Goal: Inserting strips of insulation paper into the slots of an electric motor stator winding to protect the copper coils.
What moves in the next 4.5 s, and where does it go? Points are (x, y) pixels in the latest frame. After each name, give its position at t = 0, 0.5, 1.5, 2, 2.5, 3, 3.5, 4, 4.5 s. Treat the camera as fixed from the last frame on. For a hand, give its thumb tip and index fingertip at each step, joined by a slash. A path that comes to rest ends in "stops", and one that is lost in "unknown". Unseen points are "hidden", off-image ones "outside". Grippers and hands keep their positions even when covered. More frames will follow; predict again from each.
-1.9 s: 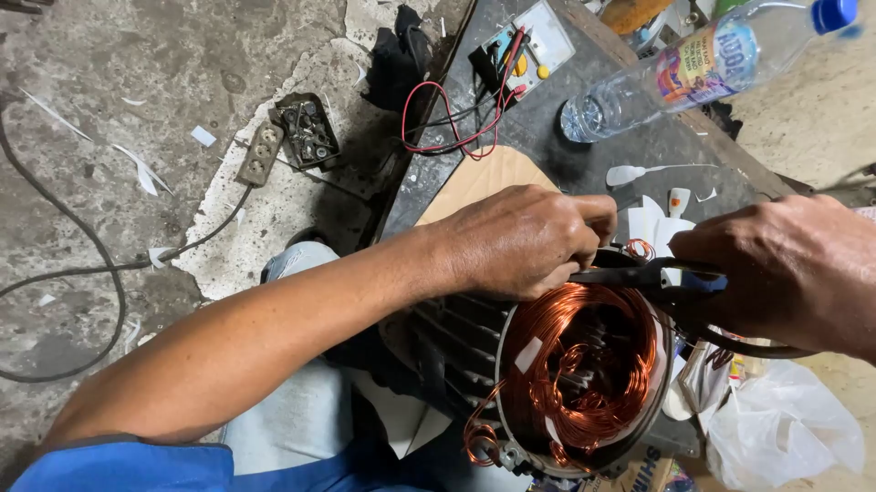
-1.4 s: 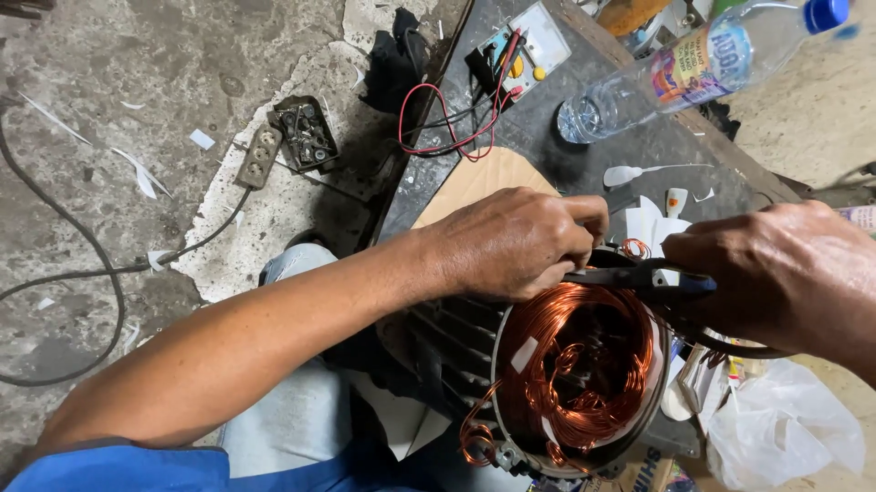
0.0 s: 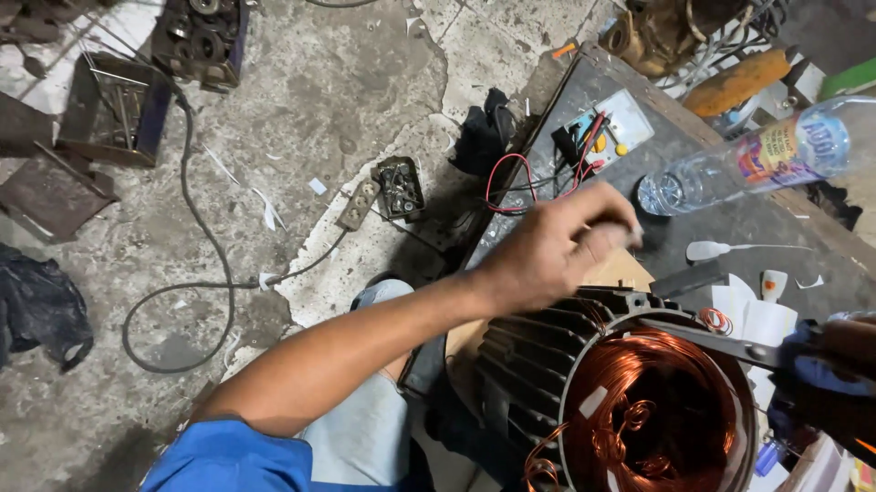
motor stator with copper windings: (643, 403) (643, 403) (614, 397) (581, 391) (582, 382) (581, 393) (586, 401) (599, 406) (595, 402)
large metal scissors: (803, 426) (853, 485) (655, 463) (655, 422) (660, 434) stops
curved piece of white insulation paper: hidden (763, 383) (763, 383) (763, 383) (763, 383) (763, 383) (794, 361) (827, 338) (864, 313)
left hand: (621, 226)/(634, 223) (411, 103)/(427, 86) (692, 426)/(692, 359) (681, 413)/(674, 354) (691, 410)/(667, 341) (691, 410)/(668, 347) (685, 408)/(661, 344) (692, 405)/(682, 350) (696, 416)/(683, 355)

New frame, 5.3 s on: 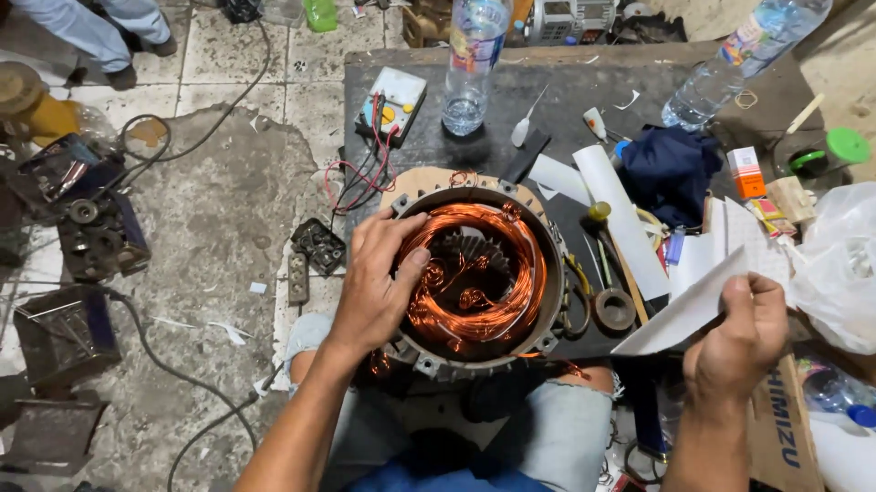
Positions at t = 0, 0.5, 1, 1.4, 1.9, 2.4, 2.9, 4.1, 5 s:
curved piece of white insulation paper: (684, 309) (624, 368) (641, 381) (624, 323) (562, 209) (650, 274) (635, 256) (586, 263) (636, 225)
left hand: (421, 252)/(425, 218) (414, 249)/(422, 223) (417, 248)/(420, 225) (471, 235)/(476, 208) (472, 220)/(474, 214) (468, 217)/(478, 212) (421, 182)/(443, 191) (431, 204)/(443, 193) (387, 229)/(406, 218)
right hand: (736, 280)/(741, 277) (642, 328)/(645, 302) (645, 341)/(649, 331) (631, 322)/(614, 295) (508, 245)/(530, 211) (503, 236)/(515, 221) (614, 271)/(673, 210) (574, 276)/(574, 258) (612, 222)/(602, 209)

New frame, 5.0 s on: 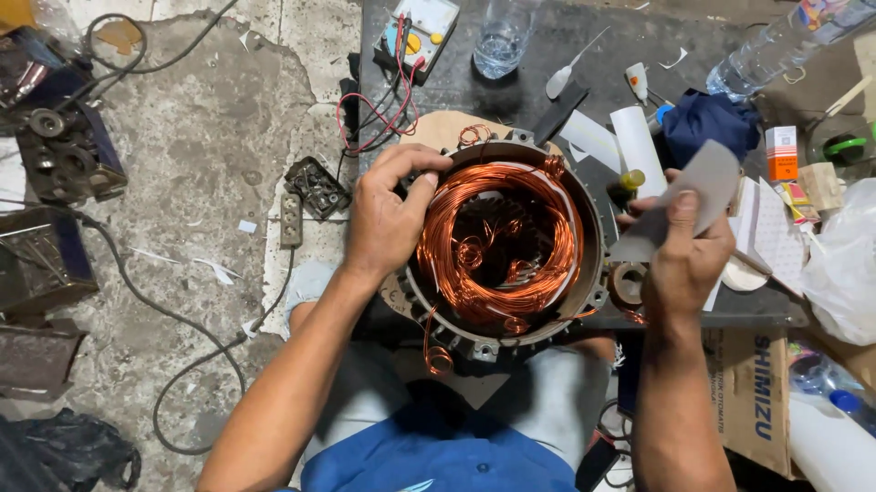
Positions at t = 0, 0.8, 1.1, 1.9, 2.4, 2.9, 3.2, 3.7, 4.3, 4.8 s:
curved piece of white insulation paper: (684, 198) (773, 225) (692, 234) (676, 209) (709, 158) (634, 195) (532, 183) (513, 152) (483, 194) (483, 197)
left hand: (428, 177)/(450, 166) (536, 203)/(557, 135) (505, 187)/(524, 180) (487, 174)/(500, 186) (482, 175)/(500, 190) (493, 178)/(501, 189) (495, 180)/(502, 189) (498, 199)/(498, 196) (493, 218)/(494, 225) (485, 228)/(489, 223)
right hand: (681, 194)/(666, 177) (713, 228)/(686, 218) (677, 249)/(699, 211) (668, 231)/(667, 209) (671, 205)/(651, 205) (588, 207)/(594, 205) (569, 210)/(566, 208) (561, 215)/(552, 205) (558, 212)/(545, 217) (545, 213)/(548, 231)

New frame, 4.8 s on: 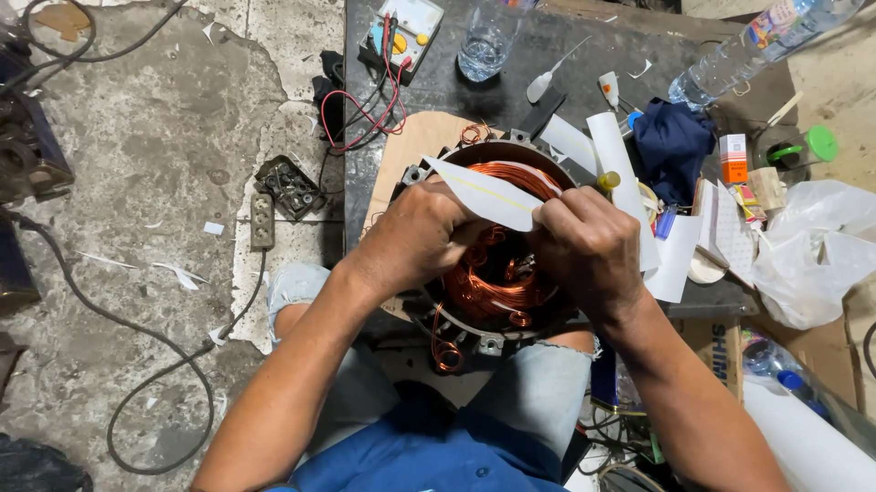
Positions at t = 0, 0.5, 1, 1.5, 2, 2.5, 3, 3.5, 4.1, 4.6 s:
curved piece of white insulation paper: (486, 194) (535, 141) (475, 174) (487, 143) (504, 140) (502, 186) (515, 180) (492, 167) (480, 187) (491, 202)
left hand: (492, 224)/(496, 219) (482, 218)/(514, 204) (494, 191)/(459, 174) (518, 165)/(477, 162) (521, 169)/(463, 49) (484, 165)/(477, 156) (471, 148)/(471, 173) (523, 244)/(498, 217) (520, 248)/(520, 246) (524, 251)/(522, 253)
right hand: (546, 210)/(550, 227) (544, 195)/(557, 206) (555, 206)/(553, 230) (541, 204)/(558, 221) (544, 192)/(563, 223) (541, 200)/(543, 203) (527, 186)/(539, 192) (524, 184)/(522, 177) (521, 197)/(523, 192) (543, 204)/(530, 198)

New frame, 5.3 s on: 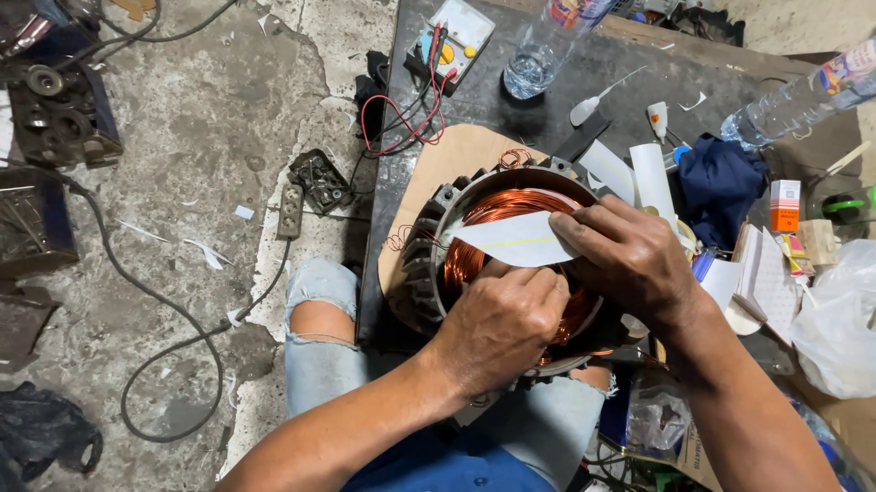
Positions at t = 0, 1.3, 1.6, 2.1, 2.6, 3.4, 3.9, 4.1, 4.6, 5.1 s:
motor stator with copper windings: (520, 271) (533, 277) (534, 279) (527, 274) (514, 275) (503, 275) (490, 270) (482, 264) (479, 263) (516, 276)
curved piece of white insulation paper: (517, 239) (710, 140) (699, 203) (619, 176) (555, 198) (527, 223) (558, 234) (547, 236) (529, 253) (453, 237)
left hand: (548, 294)/(551, 293) (481, 226)/(482, 213) (493, 243)/(476, 222) (496, 280)/(461, 228) (479, 275)/(456, 222) (474, 273)/(453, 227) (465, 265)/(445, 222) (464, 263)/(446, 221) (464, 263)/(445, 217) (472, 273)/(398, 240)
right hand: (560, 240)/(555, 223) (639, 197)/(643, 206) (601, 210)/(604, 217) (536, 203)/(532, 196) (509, 209)/(505, 202) (525, 251)/(491, 205) (511, 223)/(501, 209) (507, 221)/(493, 209) (494, 208)/(486, 210) (517, 214)/(484, 220)

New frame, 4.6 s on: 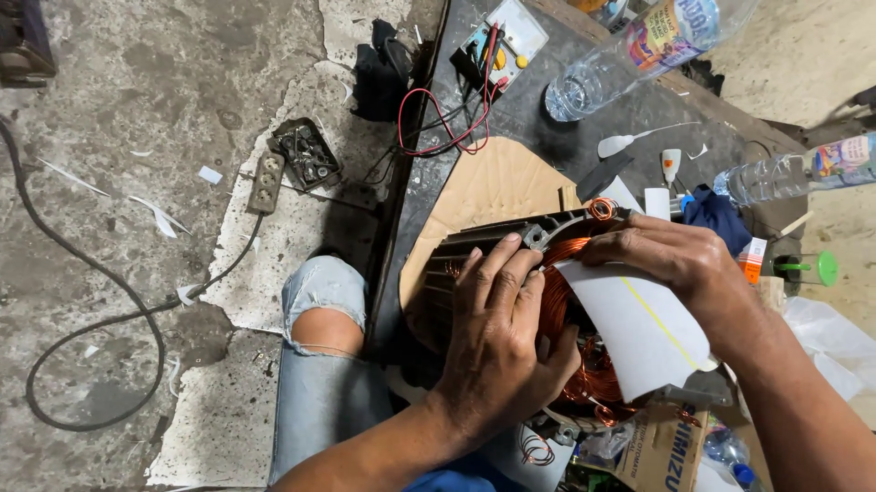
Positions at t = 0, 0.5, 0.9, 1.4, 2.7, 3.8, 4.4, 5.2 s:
motor stator with copper windings: (582, 325) (596, 334) (617, 346) (614, 350) (629, 349) (604, 336) (615, 338) (621, 342)
curved piece of white insulation paper: (641, 325) (533, 281) (572, 278) (583, 273) (610, 277) hidden hidden hidden
left hand: (571, 326)/(547, 269) (606, 350)/(584, 330) (533, 291)/(576, 270) (552, 286)/(557, 300) (604, 280)/(606, 279) (623, 260)/(609, 267) (611, 260)/(609, 268) (623, 269)/(622, 274)
right hand: (609, 272)/(584, 264) (605, 269)/(571, 270) (599, 270)/(594, 269) (607, 270)/(592, 266) (645, 266)/(636, 277) (616, 293)/(615, 285) (632, 304)/(625, 289) (639, 269)/(636, 269)

